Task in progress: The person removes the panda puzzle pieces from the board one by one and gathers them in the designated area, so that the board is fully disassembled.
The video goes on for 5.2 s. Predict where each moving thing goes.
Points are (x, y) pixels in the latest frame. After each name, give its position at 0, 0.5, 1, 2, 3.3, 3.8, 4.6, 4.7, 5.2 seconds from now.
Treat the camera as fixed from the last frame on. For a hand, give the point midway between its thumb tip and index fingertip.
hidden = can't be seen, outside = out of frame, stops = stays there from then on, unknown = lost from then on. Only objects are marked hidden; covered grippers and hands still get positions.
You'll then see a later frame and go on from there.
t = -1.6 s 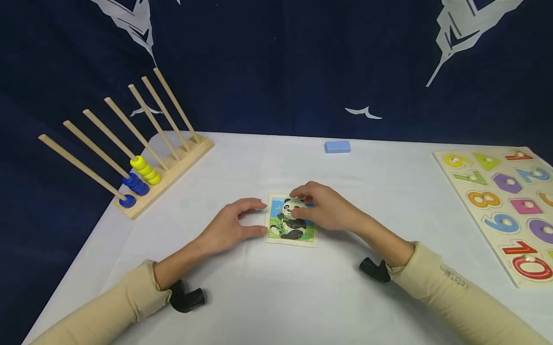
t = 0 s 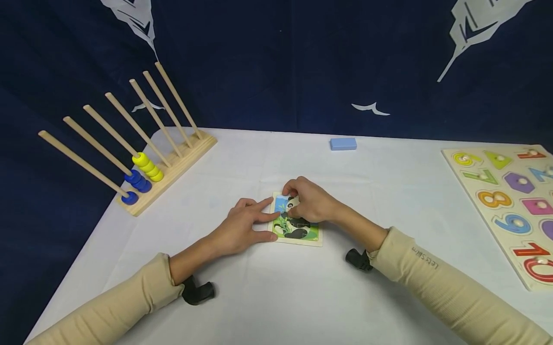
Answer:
blue sky corner puzzle piece: (282, 203) (281, 203) (282, 202) (287, 195) (346, 193) stops
right hand: (292, 206) (292, 205) (291, 203) (296, 194) (356, 193) (354, 197) (353, 197) (353, 197) (349, 193)

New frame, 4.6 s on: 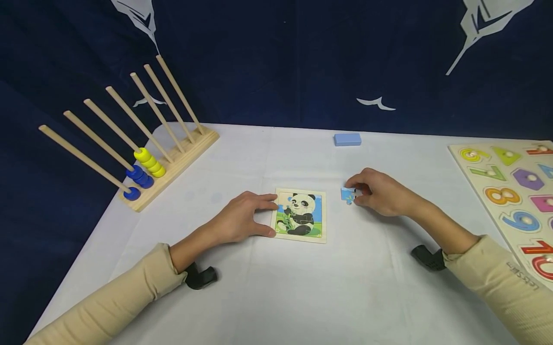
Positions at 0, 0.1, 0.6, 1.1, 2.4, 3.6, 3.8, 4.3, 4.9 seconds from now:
panda face puzzle piece: (300, 200) (300, 200) (300, 200) (300, 200) (298, 201) (299, 199) (299, 199) (299, 197) (313, 194)
right hand: (357, 194) (358, 194) (354, 189) (324, 192) (301, 206) (307, 201) (307, 200) (307, 198) (321, 197)

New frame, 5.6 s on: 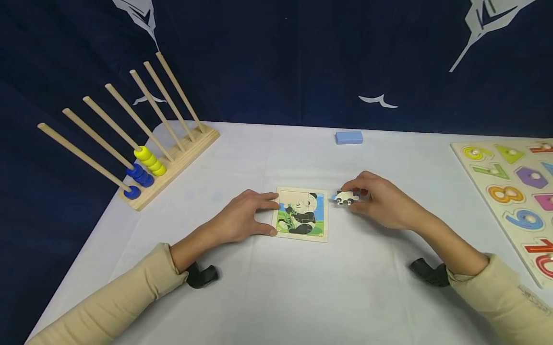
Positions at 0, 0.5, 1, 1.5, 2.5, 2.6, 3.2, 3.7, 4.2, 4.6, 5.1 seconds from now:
panda face puzzle piece: (344, 197) (369, 192) stops
right hand: (352, 200) (376, 196) (380, 197) (378, 196) (372, 195) (363, 197) (317, 200) (317, 208) (316, 208) (316, 200) (320, 199)

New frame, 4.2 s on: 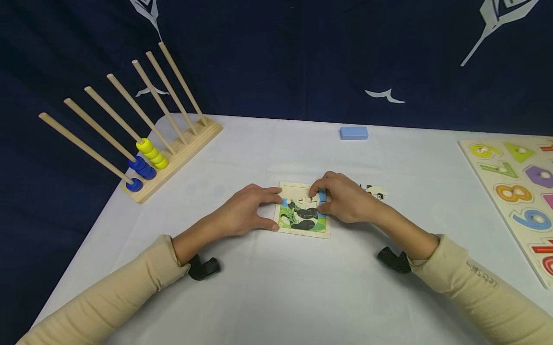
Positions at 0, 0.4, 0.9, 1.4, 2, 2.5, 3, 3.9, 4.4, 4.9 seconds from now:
panda ear and sky corner puzzle piece: (320, 196) (320, 195) (319, 195) (320, 194) (320, 192) (328, 191) (350, 194) (399, 198) stops
right hand: (320, 204) (319, 196) (324, 196) (325, 195) (326, 194) (335, 192) (357, 196) (406, 200) stops

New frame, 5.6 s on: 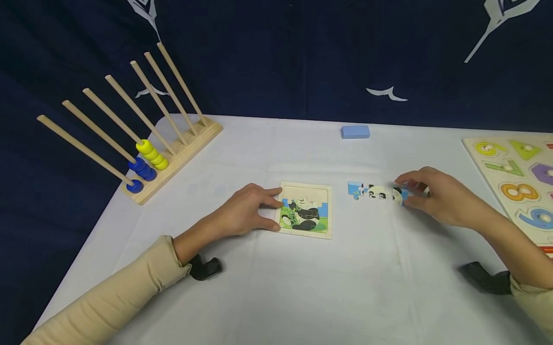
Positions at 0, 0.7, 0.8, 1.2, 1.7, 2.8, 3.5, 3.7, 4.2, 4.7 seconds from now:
bamboo and sky edge puzzle piece: (289, 209) (289, 209) (289, 209) (289, 209) (289, 209) (289, 207) (290, 206) (290, 205) (290, 203) (301, 203)
right hand: (404, 193) (324, 203) (317, 204) (302, 207) (298, 210) (299, 210) (300, 208) (300, 207) (300, 205) (312, 203)

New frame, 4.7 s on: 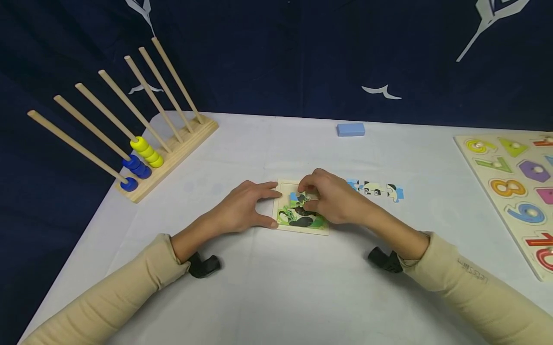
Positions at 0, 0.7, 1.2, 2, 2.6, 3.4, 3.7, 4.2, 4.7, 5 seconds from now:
bamboo and sky edge puzzle piece: (298, 200) (331, 198) (346, 201) (355, 207) (355, 206) (354, 206) hidden hidden hidden hidden
right hand: (309, 200) (342, 200) (357, 204) (363, 208) (364, 209) (360, 203) (341, 206) (307, 207) stops

